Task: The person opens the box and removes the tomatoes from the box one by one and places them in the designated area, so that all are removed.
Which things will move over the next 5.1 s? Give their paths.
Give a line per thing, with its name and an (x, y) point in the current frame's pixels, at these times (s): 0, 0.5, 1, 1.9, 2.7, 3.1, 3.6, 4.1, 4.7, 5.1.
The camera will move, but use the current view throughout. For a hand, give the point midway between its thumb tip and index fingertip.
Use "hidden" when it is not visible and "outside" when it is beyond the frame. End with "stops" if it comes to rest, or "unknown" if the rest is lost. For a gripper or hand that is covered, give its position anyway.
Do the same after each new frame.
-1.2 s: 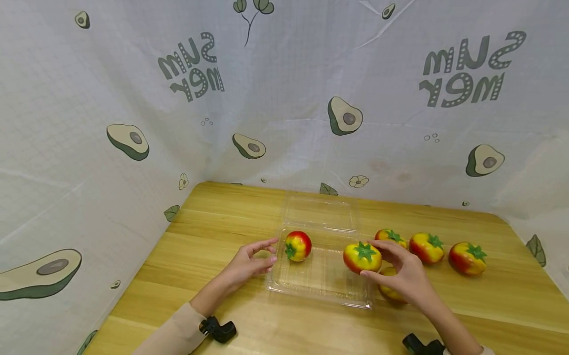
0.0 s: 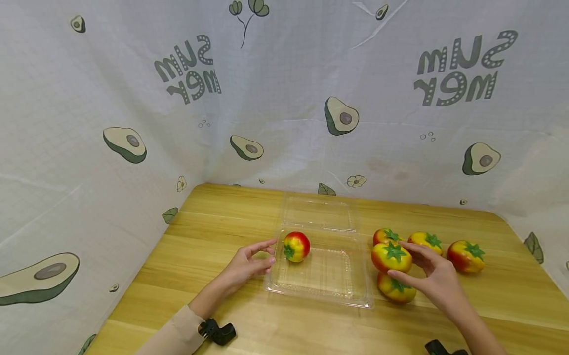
red and yellow tomato: (391, 257) (405, 255) (421, 257) (431, 269) (433, 278) (434, 282) stops
right hand: (408, 259) (422, 255) (438, 258) (450, 271) (452, 278) stops

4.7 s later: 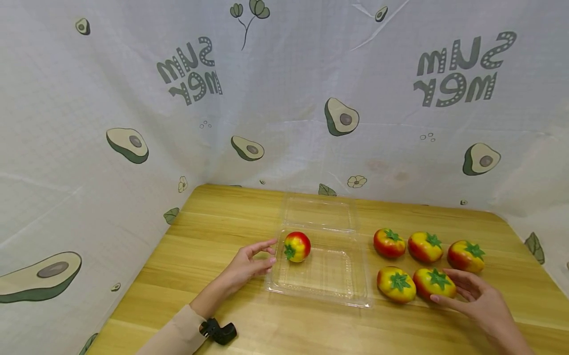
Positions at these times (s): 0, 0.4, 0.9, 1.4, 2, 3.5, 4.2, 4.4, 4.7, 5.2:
right hand: (451, 283) (452, 282) (457, 278) (450, 269) (427, 262) (362, 257) (333, 255) (328, 255) (322, 250) (312, 244)

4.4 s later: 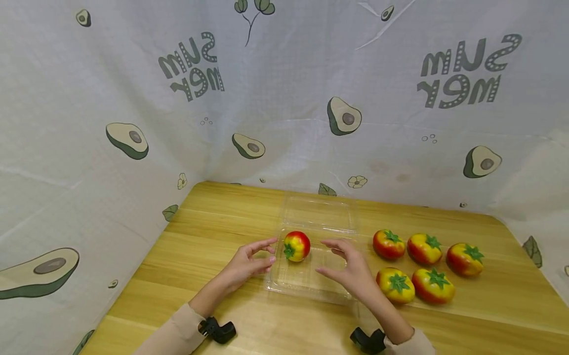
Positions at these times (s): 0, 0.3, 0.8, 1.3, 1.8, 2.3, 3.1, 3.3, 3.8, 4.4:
right hand: (329, 256) (322, 252) (313, 245) (308, 246) (308, 246) (310, 247) (309, 248) (310, 248) (313, 247) (321, 248)

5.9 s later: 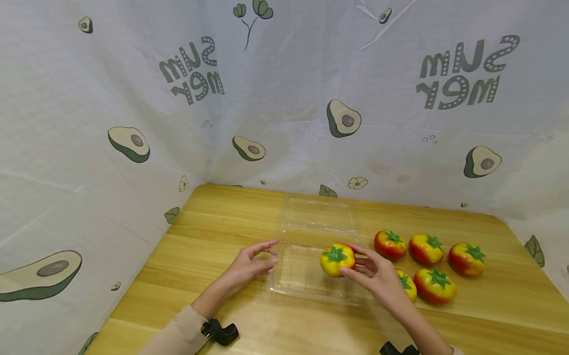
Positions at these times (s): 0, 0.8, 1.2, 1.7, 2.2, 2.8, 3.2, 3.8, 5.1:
red and yellow tomato: (338, 259) (365, 258) (382, 255) (413, 253) (448, 255) (469, 263) (479, 273) (483, 282) (480, 292)
right hand: (356, 257) (386, 257) (406, 254) (441, 255) (478, 257) (500, 268) (511, 278) (517, 290) (515, 297)

